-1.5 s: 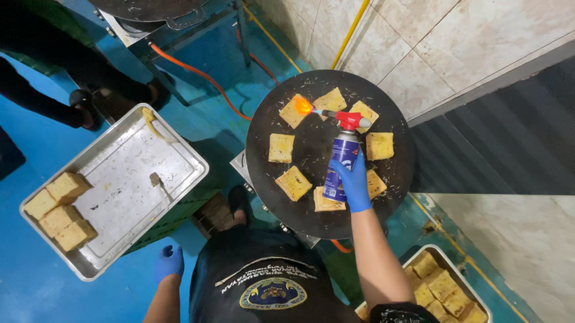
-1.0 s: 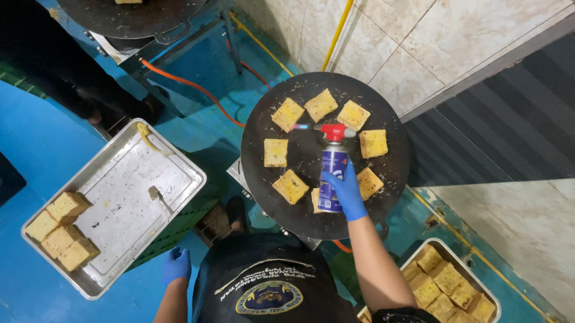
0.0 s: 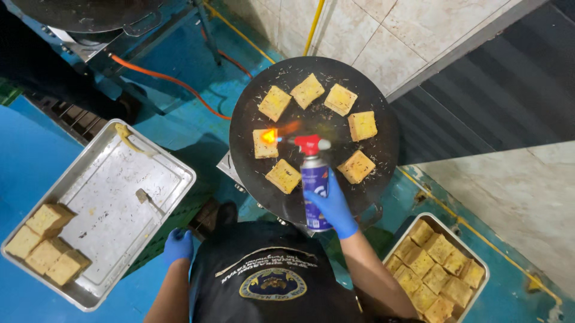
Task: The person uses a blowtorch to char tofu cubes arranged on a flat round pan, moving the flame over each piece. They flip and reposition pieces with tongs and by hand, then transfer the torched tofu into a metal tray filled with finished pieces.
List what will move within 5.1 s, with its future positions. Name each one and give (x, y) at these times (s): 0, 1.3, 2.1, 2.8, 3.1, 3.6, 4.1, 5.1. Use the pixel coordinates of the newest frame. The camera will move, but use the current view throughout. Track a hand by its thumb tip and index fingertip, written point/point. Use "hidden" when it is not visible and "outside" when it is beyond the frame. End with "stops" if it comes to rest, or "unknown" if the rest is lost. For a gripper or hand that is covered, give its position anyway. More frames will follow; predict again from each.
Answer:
blowtorch with red head and blue canister: (314, 182) (258, 207) (262, 211) (264, 209) (266, 215) (273, 194) (273, 214) (266, 216)
left hand: (191, 225)/(178, 223) (162, 185)/(155, 180) (169, 180)/(163, 174) (170, 180)/(165, 172) (174, 178)/(169, 170) stops
right hand: (307, 193)/(320, 165) (241, 215)/(279, 189) (243, 220)/(285, 196) (245, 217)/(286, 196) (247, 223)/(288, 202) (255, 202)/(293, 181) (255, 221)/(295, 200) (248, 225)/(291, 203)

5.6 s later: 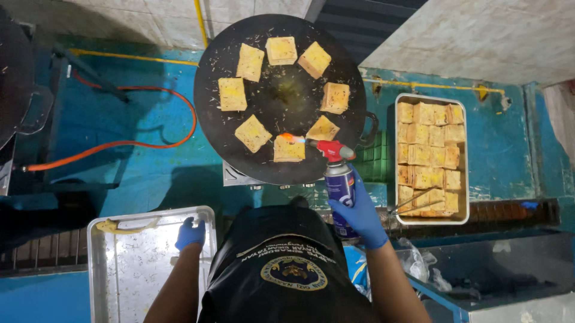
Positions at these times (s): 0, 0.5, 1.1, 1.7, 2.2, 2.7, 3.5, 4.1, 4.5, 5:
blowtorch with red head and blue canister: (340, 186) (333, 198) (327, 209) (314, 216) (354, 241) (446, 294) outside outside outside hidden
left hand: (204, 216)/(193, 214) (208, 212)/(197, 209) (242, 205)/(240, 207) (325, 243)/(326, 217) (364, 262)/(357, 237) (466, 316)/(467, 302) (410, 277)/(409, 249) (373, 251)/(366, 225) (335, 268)/(319, 248) (281, 316)/(259, 309)
right hand: (330, 202)/(349, 167) (324, 216)/(343, 178) (320, 230)/(345, 191) (321, 242)/(341, 203) (391, 263)/(400, 245) outside outside outside (446, 243)/(447, 236) (408, 205)/(412, 208)

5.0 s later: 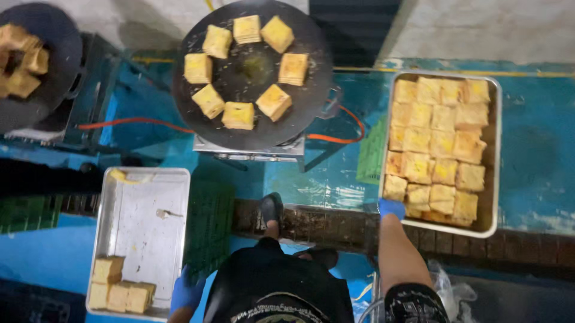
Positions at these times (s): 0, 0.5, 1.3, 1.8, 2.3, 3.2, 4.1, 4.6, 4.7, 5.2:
metal tongs: hidden (390, 214) (273, 165) (270, 154) (272, 147) (269, 142) (310, 141) (309, 128) (310, 128) (335, 122)
yellow tofu cube: (273, 102) (273, 102) (273, 102) (273, 102) (273, 102) (273, 102) (277, 102) (281, 94) (281, 93) (275, 104)
left hand: (207, 270)/(192, 259) (217, 165)/(210, 153) (229, 128)/(226, 105) (230, 129)/(228, 107) (232, 124)/(231, 104) (224, 111)/(229, 110) (262, 101)/(267, 86) (264, 89)/(267, 88) (262, 90)/(269, 91) (264, 96)/(258, 89)
right hand: (374, 189)/(386, 196) (370, 218)/(371, 219) (260, 169)/(260, 172) (255, 158)/(258, 158) (253, 155)/(263, 151) (257, 149)/(270, 137) (300, 139)/(300, 143) (307, 138)/(315, 121) (316, 138)/(319, 117) (338, 132)/(344, 119)

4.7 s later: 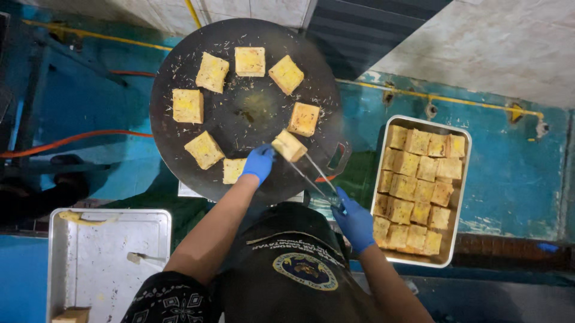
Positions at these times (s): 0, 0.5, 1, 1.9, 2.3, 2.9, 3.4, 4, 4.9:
metal tongs: (314, 179) (341, 175) (348, 138) (343, 130) (356, 110) (324, 98) (328, 103) (322, 89) (300, 54)
yellow tofu cube: (289, 145) (280, 153) (284, 159) stops
left hand: (272, 146)/(276, 143) (273, 151)/(263, 139) (294, 122)/(284, 107) (282, 111)/(281, 114) (289, 105)/(283, 108) (286, 81)/(273, 65) (275, 84)/(275, 78) (277, 81)/(272, 76) (251, 75)/(229, 64)
right hand: (331, 209)/(336, 187) (355, 206)/(358, 189) (371, 148)/(362, 150) (377, 141)/(366, 122) (374, 128)/(367, 130) (339, 114)/(333, 114) (353, 122)/(351, 99) (339, 109)/(339, 101) (317, 53)/(313, 59)

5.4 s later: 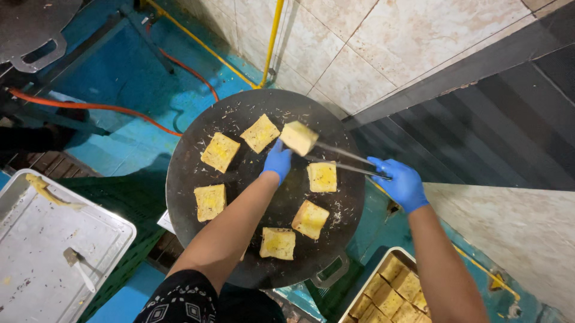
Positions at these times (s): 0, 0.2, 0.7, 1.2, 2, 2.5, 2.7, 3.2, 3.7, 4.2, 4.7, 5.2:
metal tongs: (344, 160) (344, 162) (342, 155) (345, 162) (335, 198) (291, 181) (287, 174) (273, 168) (275, 197) (260, 182) (256, 175) (249, 180)
yellow tofu cube: (260, 133) (260, 133) (260, 133) (260, 133) (260, 133) (266, 129) (266, 133) (261, 120) (260, 129) stops
yellow tofu cube: (220, 152) (220, 152) (220, 152) (220, 152) (220, 152) (220, 152) (220, 152) (220, 152) (220, 152) (219, 152) (215, 139) (213, 153)
left hand: (294, 145)/(289, 131) (286, 156)/(276, 140) (301, 149)/(300, 134) (295, 158)/(296, 153) (301, 152)/(292, 137) (261, 123)/(262, 112) (265, 121)/(262, 110) (252, 101)/(251, 97) (254, 119)/(255, 107) (216, 135)/(218, 134) (199, 117)/(208, 116) (205, 149)/(205, 136)
right hand: (373, 179)/(370, 157) (378, 181)/(368, 159) (377, 179)/(364, 155) (386, 187)/(372, 162) (338, 242)/(335, 233) (303, 207)/(300, 205) (296, 193)/(291, 192) (291, 206)/(300, 184) (275, 234)/(290, 220) (276, 201)/(273, 197) (274, 211)/(279, 187) (278, 216)/(271, 188)

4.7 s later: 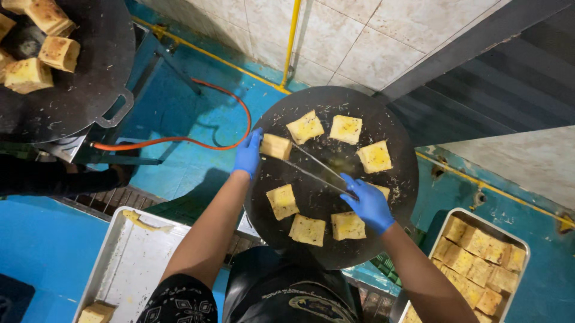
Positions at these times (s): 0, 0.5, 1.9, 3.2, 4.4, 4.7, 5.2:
metal tongs: (319, 170) (317, 175) (332, 196) outside hidden hidden hidden
yellow tofu cube: (275, 146) (275, 159) stops
left hand: (259, 130)/(264, 127) (268, 157)/(264, 146) (268, 196)/(268, 189) (355, 243)/(360, 238) outside outside outside
right hand: (344, 198)/(343, 175) (349, 201)/(338, 178) (366, 206)/(353, 190) outside outside outside outside

